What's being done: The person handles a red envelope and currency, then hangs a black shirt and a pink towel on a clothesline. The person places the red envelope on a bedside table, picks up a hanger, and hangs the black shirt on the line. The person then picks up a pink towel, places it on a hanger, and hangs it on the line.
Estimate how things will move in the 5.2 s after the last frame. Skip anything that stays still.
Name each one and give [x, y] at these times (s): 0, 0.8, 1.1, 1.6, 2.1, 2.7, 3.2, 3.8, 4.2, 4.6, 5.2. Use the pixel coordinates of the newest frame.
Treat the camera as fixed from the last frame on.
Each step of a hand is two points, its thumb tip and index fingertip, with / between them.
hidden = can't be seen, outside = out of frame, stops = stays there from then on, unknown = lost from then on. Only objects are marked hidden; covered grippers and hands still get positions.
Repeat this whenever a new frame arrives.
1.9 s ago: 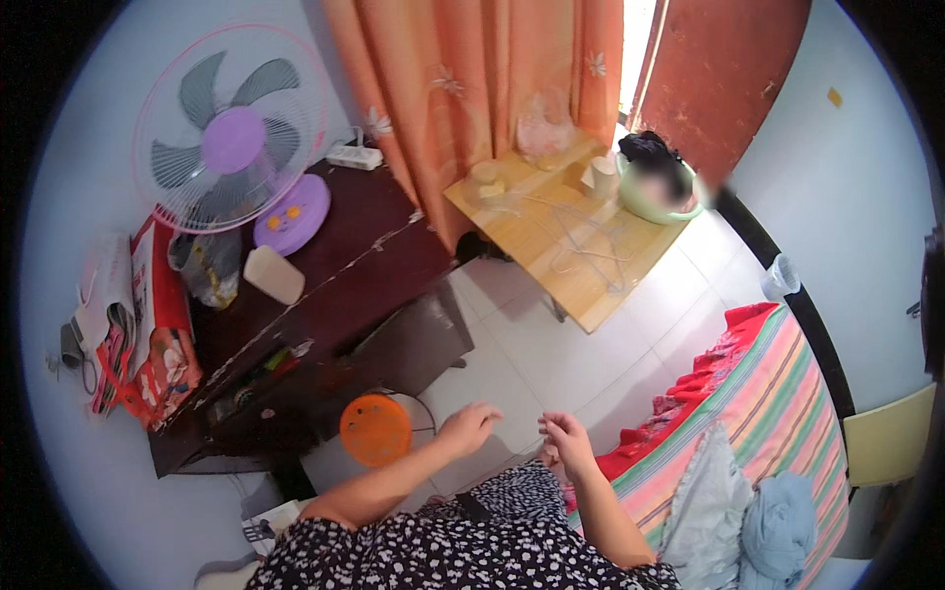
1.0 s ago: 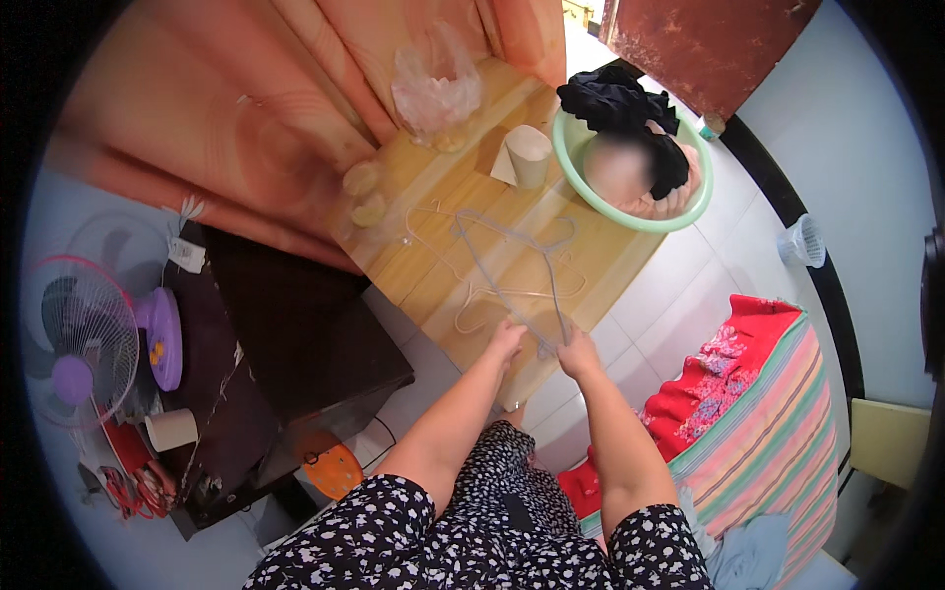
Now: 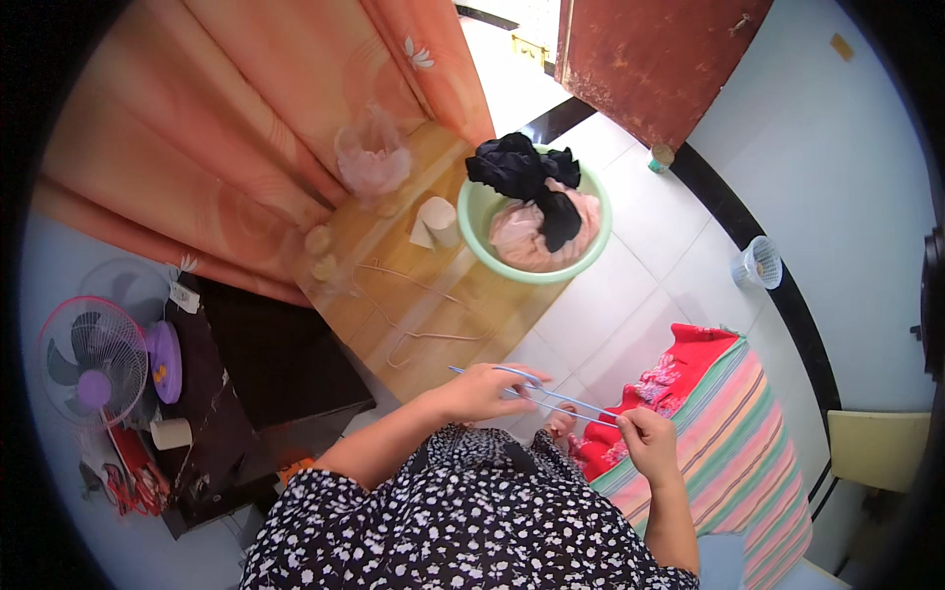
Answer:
blue clothes hanger: [543, 394] [556, 252] [442, 218] [494, 241] [525, 224] [470, 161] [310, 60] [446, 78] [485, 85] [457, 151] [539, 127]
black shirt: [517, 165] [517, 165] [517, 165] [512, 176] [544, 58] [549, 20] [527, 73] [581, 45] [535, 84] [558, 82] [566, 10]
left hand: [530, 410]/[545, 378] [549, 242]/[556, 245] [436, 226]/[446, 235] [486, 292]/[496, 294] [532, 251]/[527, 257] [515, 95]/[482, 84] outside outside outside [481, 97]/[487, 103] [528, 120]/[518, 126]
right hand: [621, 418]/[624, 421] [653, 234]/[648, 230] [560, 192]/[561, 152] [538, 166]/[518, 160] [578, 32]/[563, 26] outside [578, 9]/[562, 14] [591, 176]/[565, 154] [556, 140]/[536, 135] [545, 12]/[527, 6] outside

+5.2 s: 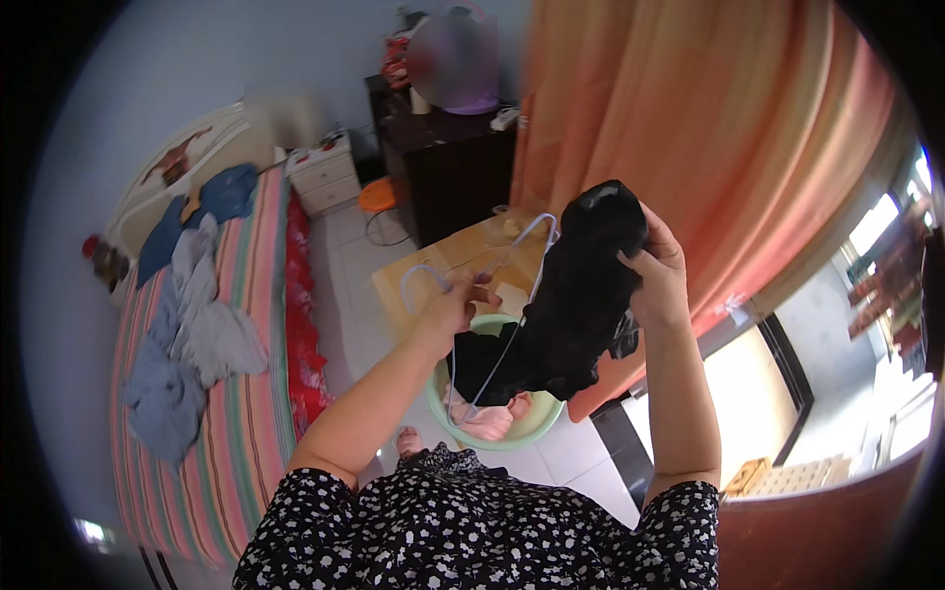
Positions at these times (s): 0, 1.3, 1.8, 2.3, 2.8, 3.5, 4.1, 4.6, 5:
blue clothes hanger: [487, 302] [438, 222] [372, 213] [416, 263] [415, 325] [433, 302] [321, 287] [392, 277] [457, 313]
black shirt: [576, 302] [445, 319] [493, 289] [511, 328] [498, 365] [495, 346] [454, 332] [461, 343] [490, 382]
left hand: [470, 270]/[484, 281] [430, 252]/[449, 231] [374, 223]/[392, 195] [409, 278]/[421, 262] [403, 333]/[418, 323] [469, 305]/[474, 288] [353, 284]/[359, 274] [442, 286]/[450, 279] [455, 297]/[458, 283]
right hand: [618, 253]/[619, 204] [470, 334]/[493, 302] [605, 207]/[602, 203] [573, 249]/[564, 253] [527, 278]/[534, 269] [527, 257]/[528, 245] [604, 294]/[602, 298] [483, 331]/[494, 271] [520, 336]/[514, 322]

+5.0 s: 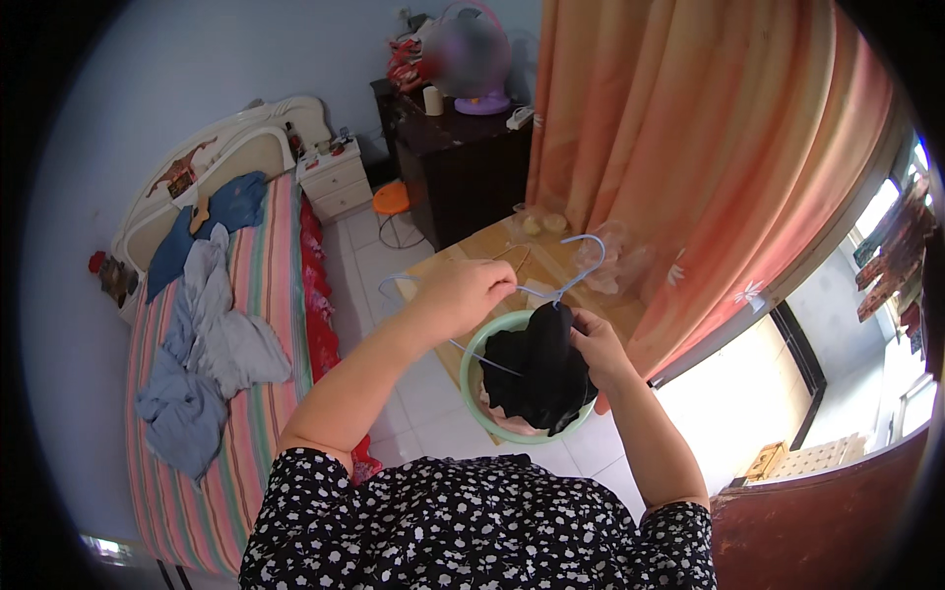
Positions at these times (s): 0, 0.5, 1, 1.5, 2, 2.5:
blue clothes hanger: [509, 302] [555, 270] [561, 408] [576, 358] [601, 320] [585, 342]
black shirt: [540, 369] [581, 349] [554, 394] [582, 390] [575, 354] [570, 359]
left hand: [512, 285]/[513, 272] [534, 352]/[539, 332] [539, 334]/[547, 338] [532, 379]/[536, 379] [501, 278]/[509, 279] [499, 294]/[505, 297]
right hand: [568, 323]/[561, 309] [623, 306]/[616, 297] [611, 419]/[604, 402] [641, 396]/[630, 382] [669, 352]/[661, 339] [674, 369]/[666, 357]

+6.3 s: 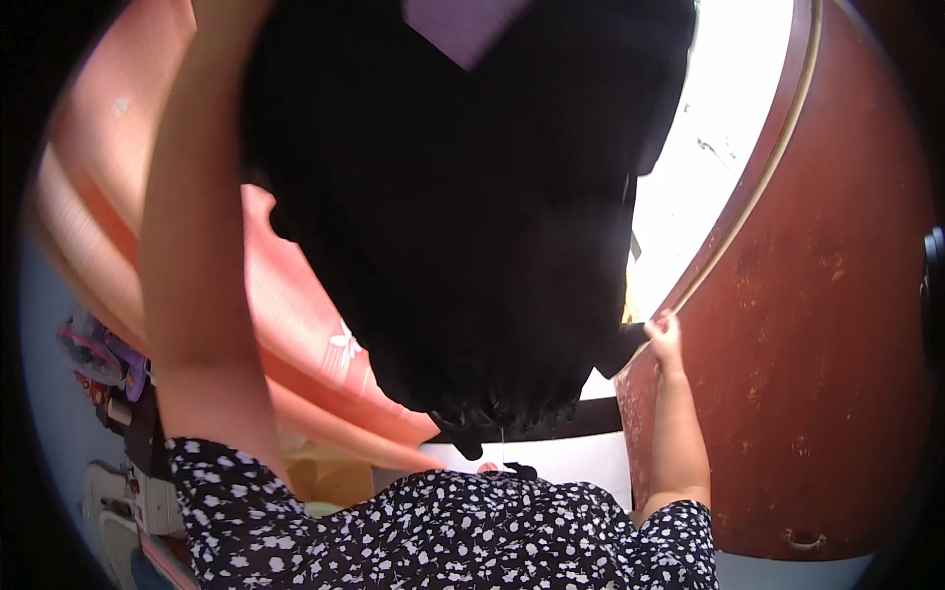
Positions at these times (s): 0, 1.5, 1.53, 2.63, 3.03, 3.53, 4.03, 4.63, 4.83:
blue clothes hanger: hidden [561, 12] [559, 12] [433, 9] [398, 18] [381, 2] outside outside outside
black shirt: [465, 221] [551, 130] [547, 131] [417, 110] [398, 114] [371, 95] [361, 83] [348, 45] [342, 28]
left hand: outside [523, 35]/[528, 42] [519, 33]/[525, 41] [444, 29]/[439, 33] [401, 39]/[398, 43] [376, 24]/[375, 24] [378, 11]/[374, 12] outside outside
right hand: [656, 319]/[668, 309] [588, 28]/[587, 25] [583, 28]/[582, 25] [448, 21]/[442, 9] [392, 5]/outside outside outside outside outside

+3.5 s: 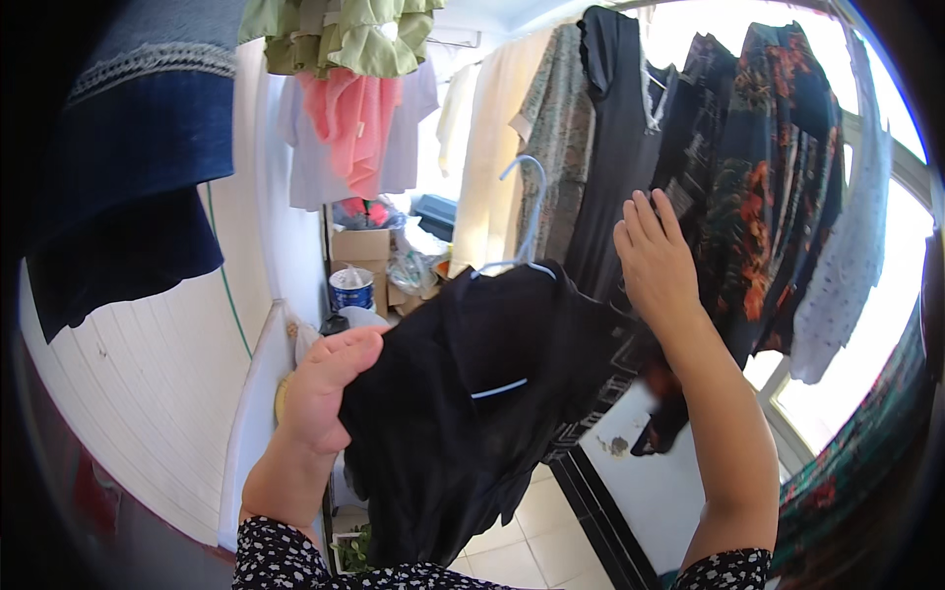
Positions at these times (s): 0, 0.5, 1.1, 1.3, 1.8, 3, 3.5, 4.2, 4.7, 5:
blue clothes hanger: [520, 265] [569, 220] [670, 133] [684, 88] hidden hidden hidden hidden hidden hidden
black shirt: [465, 406] [490, 368] [568, 280] [603, 239] [653, 205] [606, 210] [632, 240] [584, 359] stops
dark patterned garments: [738, 221] [797, 246] [793, 226] [786, 217] [761, 178] [774, 195] [774, 195] [774, 195] [774, 195] hidden
left hand: [372, 343]/[406, 334] [469, 295]/[486, 285] [616, 131]/[622, 136] [643, 75]/[646, 80] [666, 12]/[668, 15] [623, 48]/[596, 37] [599, 63]/[592, 70] [552, 494]/[551, 494] outside outside
right hand: [629, 251]/[628, 223] [673, 244]/[672, 216] [738, 260]/[742, 232] [753, 265]/[761, 237] [746, 230]/[741, 201] [694, 170]/[683, 136] [667, 226]/[654, 184] [590, 456]/[575, 426] outside outside

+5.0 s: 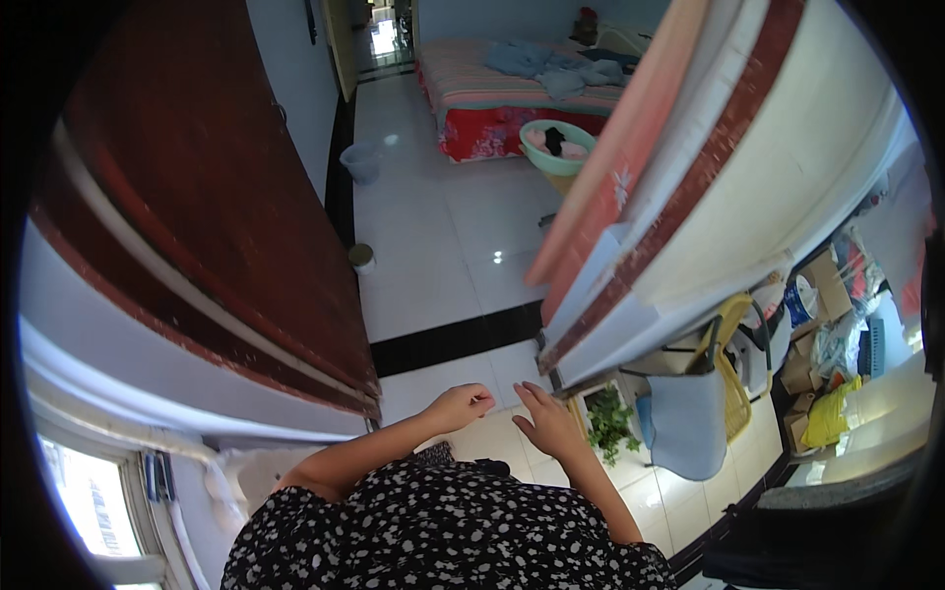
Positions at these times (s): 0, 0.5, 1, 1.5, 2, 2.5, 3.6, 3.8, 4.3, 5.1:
pink towel: [561, 146] [561, 146] [561, 146] [561, 146] [561, 146] [561, 146] [579, 61] [576, 75] [572, 114] [559, 149]
small black cloth: [554, 140] [554, 140] [554, 140] [554, 140] [552, 141] [585, 153] hidden hidden [585, 150] [585, 150]
left hand: [493, 404]/[490, 405] [468, 284]/[467, 289] [453, 184]/[455, 191] [480, 119]/[479, 125] [509, 110]/[509, 114] [540, 118]/[539, 122] [557, 98]/[564, 105] [562, 103]/[571, 109] [591, 137]/[593, 140] [605, 155]/[606, 157]
right hand: [518, 419]/[520, 385] [495, 297]/[493, 281] [505, 177]/[503, 172] [528, 146]/[535, 142] [542, 149]/[559, 140] [569, 157]/[587, 156] [578, 65]/[595, 57] [573, 81]/[590, 74] [571, 117]/[579, 114] [544, 135]/[552, 143]

